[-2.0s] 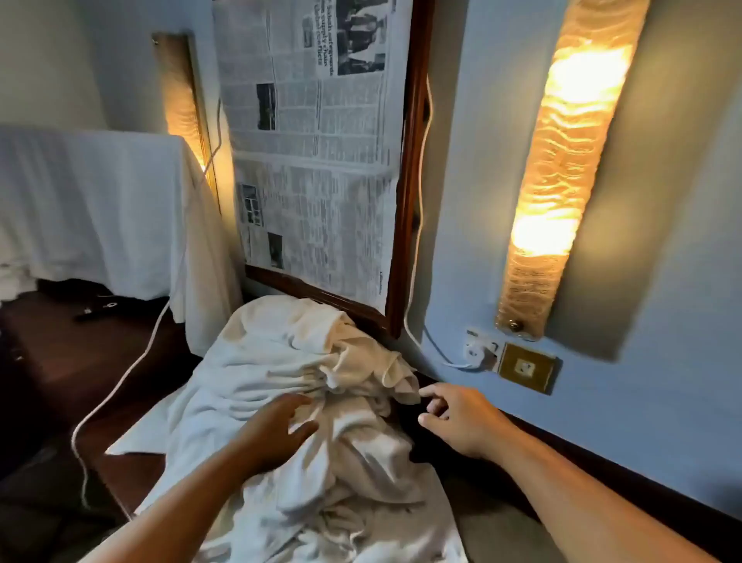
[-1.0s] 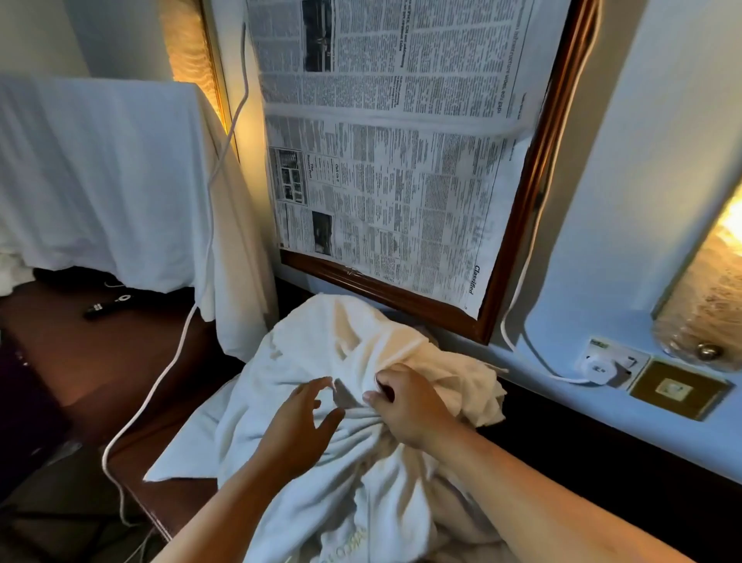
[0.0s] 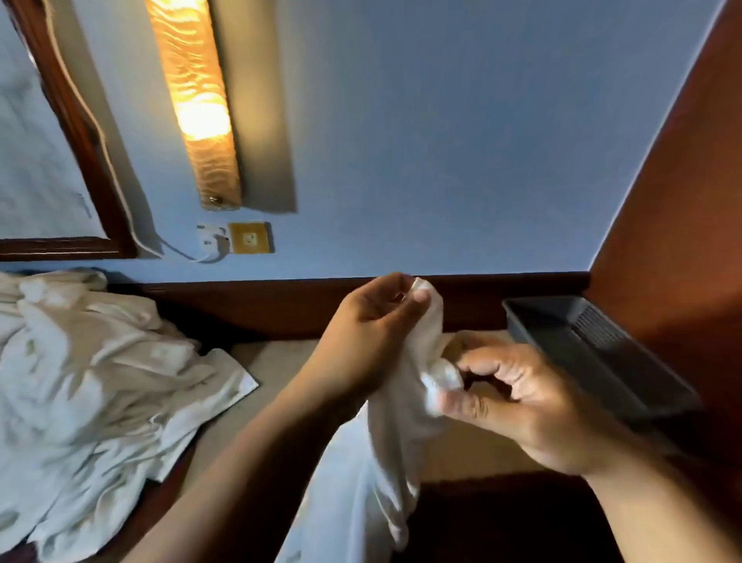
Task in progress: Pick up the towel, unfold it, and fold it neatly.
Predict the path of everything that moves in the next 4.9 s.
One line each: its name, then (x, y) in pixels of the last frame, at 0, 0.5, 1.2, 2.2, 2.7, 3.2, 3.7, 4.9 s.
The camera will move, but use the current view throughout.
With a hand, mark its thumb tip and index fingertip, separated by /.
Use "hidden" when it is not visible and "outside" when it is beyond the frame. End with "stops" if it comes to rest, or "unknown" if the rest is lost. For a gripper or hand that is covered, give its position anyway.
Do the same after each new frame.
white towel: (371, 464) outside (259, 549) outside (393, 506) (458, 511) (503, 502) (474, 514)
left hand: (427, 294)/(426, 313) (490, 372)/(503, 381) (213, 385)/(204, 393) (333, 348)/(309, 372) (315, 346)/(291, 368) (461, 373)/(463, 376) (370, 496)/(340, 512) (330, 408)/(332, 430)
right hand: (433, 395)/(435, 405) (500, 434)/(472, 410) (472, 524)/(474, 534) (476, 493)/(506, 474) (558, 477)/(566, 484) (460, 430)/(452, 390) (603, 319)/(599, 342) (553, 415)/(555, 425)

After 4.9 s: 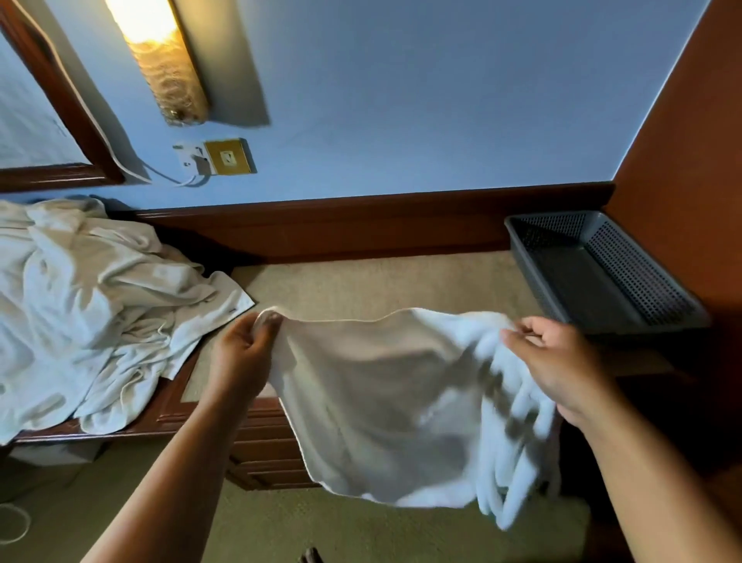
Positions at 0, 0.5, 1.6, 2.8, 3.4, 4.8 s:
white towel: (406, 412) (408, 439) (370, 446) (427, 445) (433, 417) (397, 483)
left hand: (276, 315)/(281, 334) (382, 291)/(391, 309) (327, 291)/(335, 295) (413, 342)/(436, 325) (336, 411)/(344, 413) (350, 394)/(360, 408)
right hand: (498, 326)/(505, 338) (477, 338)/(480, 327) (422, 416)/(395, 421) (435, 336)/(437, 307) (512, 261)/(520, 260) (364, 382)/(380, 376)

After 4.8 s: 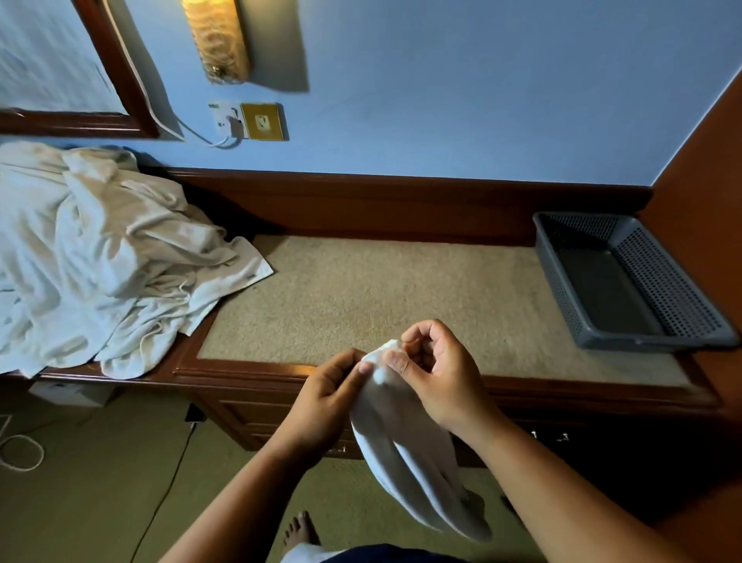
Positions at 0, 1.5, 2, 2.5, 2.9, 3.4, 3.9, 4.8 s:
white towel: (412, 453) (359, 402) (364, 411) (372, 352) (379, 306) (378, 281) (379, 289) (374, 313)
left hand: (372, 363)/(379, 379) (204, 219)/(228, 247) (141, 300)/(155, 316) (196, 255)/(187, 260) (221, 200)/(223, 202) (254, 186)/(256, 191) (271, 220)/(273, 226) (342, 350)/(347, 337)
right hand: (387, 354)/(403, 349) (490, 462)/(518, 462) (540, 382)/(576, 393) (529, 270)/(534, 264) (518, 209)/(522, 206) (504, 193)/(504, 192) (480, 237)/(489, 239) (502, 351)/(536, 353)

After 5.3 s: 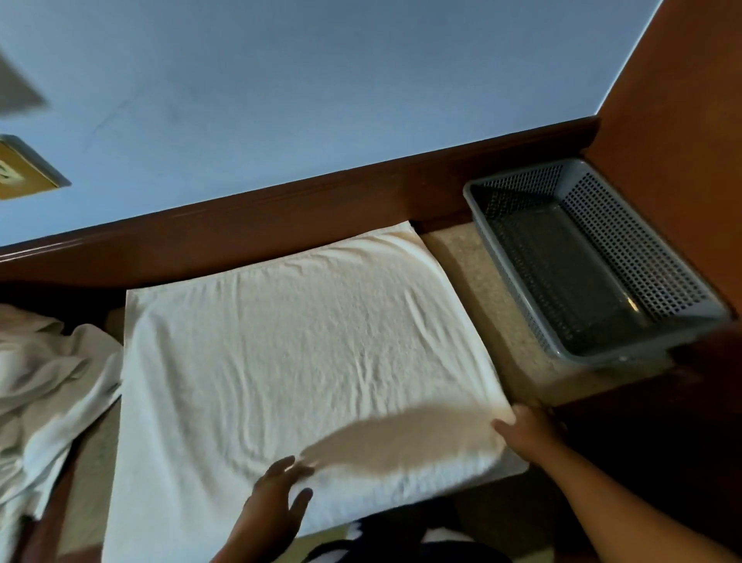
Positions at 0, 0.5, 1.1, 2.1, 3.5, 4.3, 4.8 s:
white towel: (301, 389) (318, 401) (309, 401) (271, 379) (329, 373) (366, 377) (365, 383)
left hand: (310, 494)/(313, 472) (370, 499)/(378, 486) (264, 533)/(247, 511) outside outside/(160, 527) (275, 558)/(249, 560) outside
right hand: (489, 421)/(508, 419) (539, 470)/(546, 481) (455, 451)/(445, 429) (182, 476)/(166, 459) (171, 337)/(168, 343) (360, 379)/(365, 369) (350, 542)/(374, 520)

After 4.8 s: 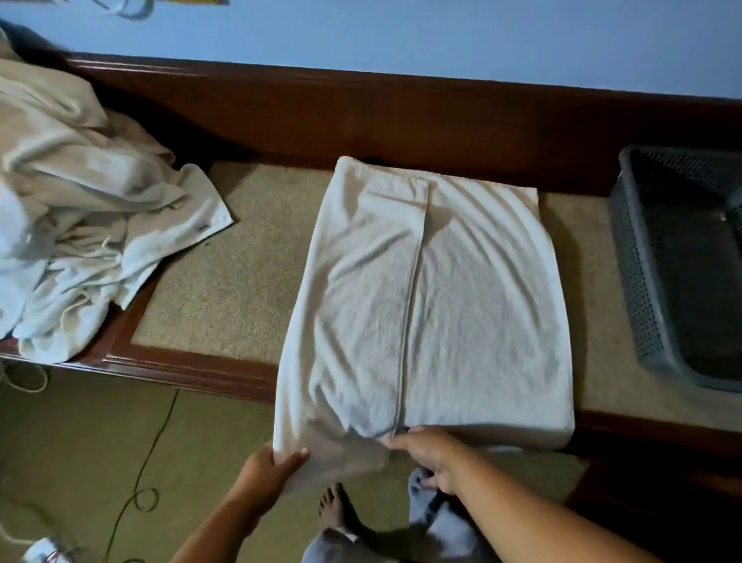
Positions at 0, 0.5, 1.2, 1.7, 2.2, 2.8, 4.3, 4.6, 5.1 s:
white towel: (423, 319) (428, 332) (437, 311) (437, 311) (437, 311) (430, 308) (412, 311) stops
left hand: (312, 452)/(301, 457) (285, 490)/(283, 486) (282, 428)/(283, 402) (335, 373)/(325, 334) (375, 210)/(350, 181) (377, 194)/(354, 170) (382, 380)/(364, 338) (356, 384)/(370, 369) (269, 412)/(286, 403)
right hand: (380, 441)/(401, 435) (396, 434)/(397, 439) (386, 401)/(380, 364) (369, 318)/(381, 291) (386, 199)/(411, 178) (422, 175)/(429, 165) (526, 387)/(549, 381) (534, 415)/(562, 400) (496, 403)/(516, 386)

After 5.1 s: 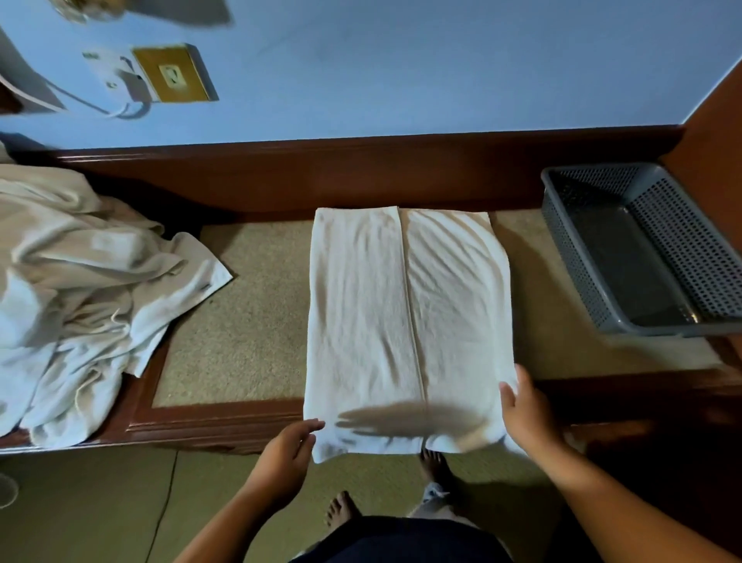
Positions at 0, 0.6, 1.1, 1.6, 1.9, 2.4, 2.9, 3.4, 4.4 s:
white towel: (412, 331) (375, 332) (371, 328) (366, 328) (372, 328) (372, 325) (372, 335) (372, 335) (373, 347)
left hand: (312, 437)/(326, 424) (280, 449)/(289, 433) (350, 424)/(323, 416) (319, 418)/(319, 427) (314, 406)/(310, 402) (385, 325)/(364, 302) (355, 226)/(344, 209) (353, 320)/(337, 299) (356, 426)/(338, 440)
right hand: (502, 386)/(515, 369) (360, 452)/(332, 434) (429, 391)/(408, 371) (430, 376)/(405, 363) (419, 366)/(396, 344) (410, 309)/(409, 279) (387, 233)/(397, 217) (410, 301)/(418, 274) (421, 424)/(428, 421)

